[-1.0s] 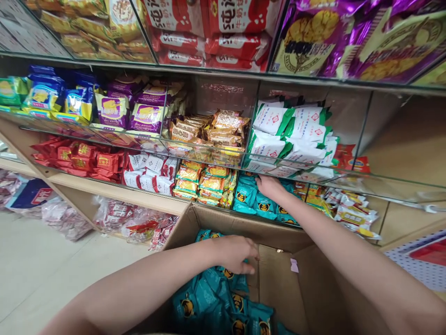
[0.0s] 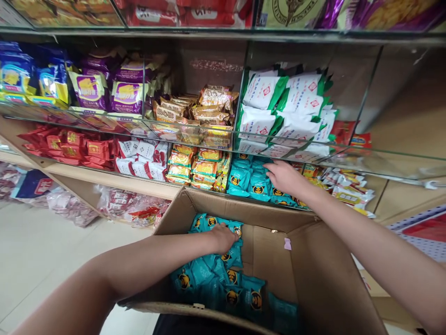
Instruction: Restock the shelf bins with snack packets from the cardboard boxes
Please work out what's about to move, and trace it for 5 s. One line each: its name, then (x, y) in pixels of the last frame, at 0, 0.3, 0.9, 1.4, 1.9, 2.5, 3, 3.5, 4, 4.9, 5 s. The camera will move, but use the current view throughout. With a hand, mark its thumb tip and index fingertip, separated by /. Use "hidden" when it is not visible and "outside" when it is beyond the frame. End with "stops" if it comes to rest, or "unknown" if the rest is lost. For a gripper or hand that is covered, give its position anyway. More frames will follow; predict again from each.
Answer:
teal snack packet: (233, 238) (247, 252) (254, 215) (262, 207) (256, 197) hidden hidden hidden hidden hidden hidden
teal snack packet: hidden hidden hidden hidden hidden hidden hidden hidden (241, 241) (247, 196) (245, 190)
left hand: (223, 250)/(232, 245) (241, 256)/(245, 247) (256, 204)/(247, 184) (258, 210)/(251, 187) (250, 197)/(243, 181) (245, 206)/(248, 199) (248, 225)/(256, 226) unknown
right hand: (267, 172)/(262, 167) (264, 194)/(257, 193) (263, 212)/(265, 211) (268, 208)/(271, 204) (258, 204)/(261, 200) (250, 156)/(248, 154) (241, 152)/(241, 144) (245, 173)/(243, 168) (243, 213)/(238, 206) (262, 193)/(261, 192) (262, 192)/(259, 187)

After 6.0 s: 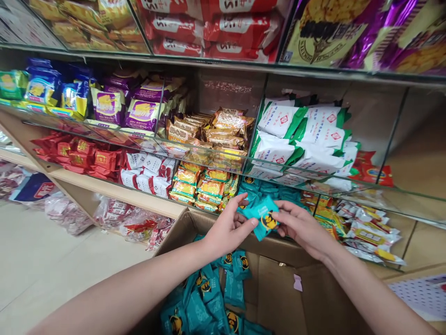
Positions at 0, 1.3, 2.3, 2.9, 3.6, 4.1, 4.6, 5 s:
teal snack packet: hidden hidden hidden hidden (269, 248) (270, 196) (253, 188) (253, 185)
left hand: (255, 223)/(249, 199) (253, 298)/(262, 299) (213, 303)/(219, 293) (213, 287)/(223, 286) (271, 245)/(263, 234) (267, 242)/(263, 230) (263, 247)/(265, 241) (262, 251)/(267, 247)
right hand: (269, 211)/(268, 206) (259, 181)/(257, 175) (253, 199)/(250, 195) (264, 207)/(261, 202) (279, 238)/(273, 232) (271, 199)/(269, 191) (253, 191)/(253, 181) (252, 189)/(253, 181)

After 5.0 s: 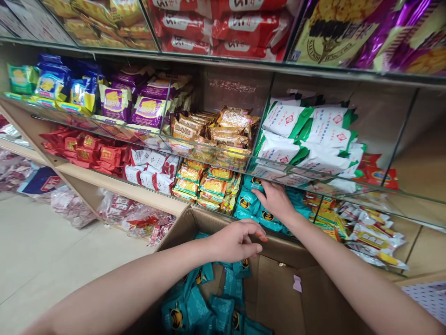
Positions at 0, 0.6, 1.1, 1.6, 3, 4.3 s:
teal snack packet: (255, 184) (255, 194) (275, 202) (253, 187) stops
left hand: (263, 250)/(268, 246) (261, 228)/(265, 208) (256, 215)/(262, 205) (256, 211)/(261, 195) (265, 212)/(268, 191) (269, 220)/(266, 202)
right hand: (254, 188)/(256, 180) (262, 197)/(260, 188) (277, 205)/(285, 200) (255, 187)/(261, 191) (262, 179)/(262, 186) (264, 270)/(264, 277)

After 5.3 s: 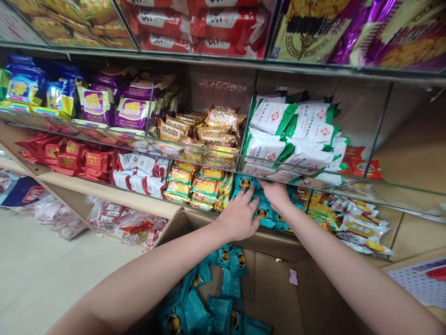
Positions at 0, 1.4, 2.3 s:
teal snack packet: (246, 184) (246, 201) (245, 192)
left hand: (260, 219)/(260, 199) (263, 247)/(258, 219) (260, 219)/(249, 210)
right hand: (256, 175)/(255, 176) (258, 202)/(255, 188) (256, 189)/(252, 183)

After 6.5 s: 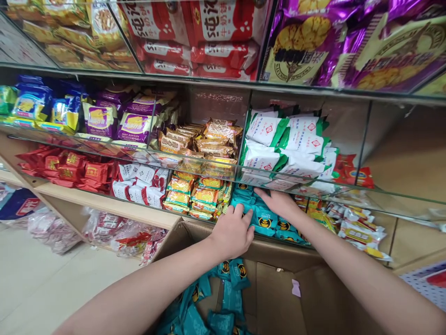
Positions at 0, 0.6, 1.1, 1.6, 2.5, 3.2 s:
teal snack packet: outside outside outside outside (272, 243) (261, 212)
left hand: (255, 228)/(253, 210) (253, 227)/(250, 215) (273, 257)/(269, 251) (276, 280)/(281, 280) (275, 232)/(262, 213) (257, 210)/(247, 205)
right hand: (256, 188)/(257, 183) (269, 226)/(269, 231) unknown

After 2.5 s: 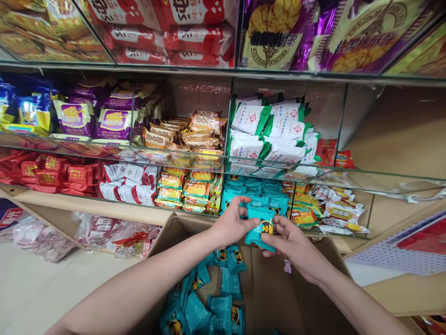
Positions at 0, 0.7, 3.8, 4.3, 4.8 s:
teal snack packet: (260, 228) (250, 200) (234, 182) stops
teal snack packet: (220, 312) (220, 312) hidden (228, 287) (245, 210)
left hand: (263, 218)/(252, 202) (247, 199)/(237, 196) (239, 210)/(238, 213) (241, 207)/(242, 210) (253, 207)/(249, 190)
right hand: (265, 231)/(265, 222) (254, 204)/(257, 196) unknown

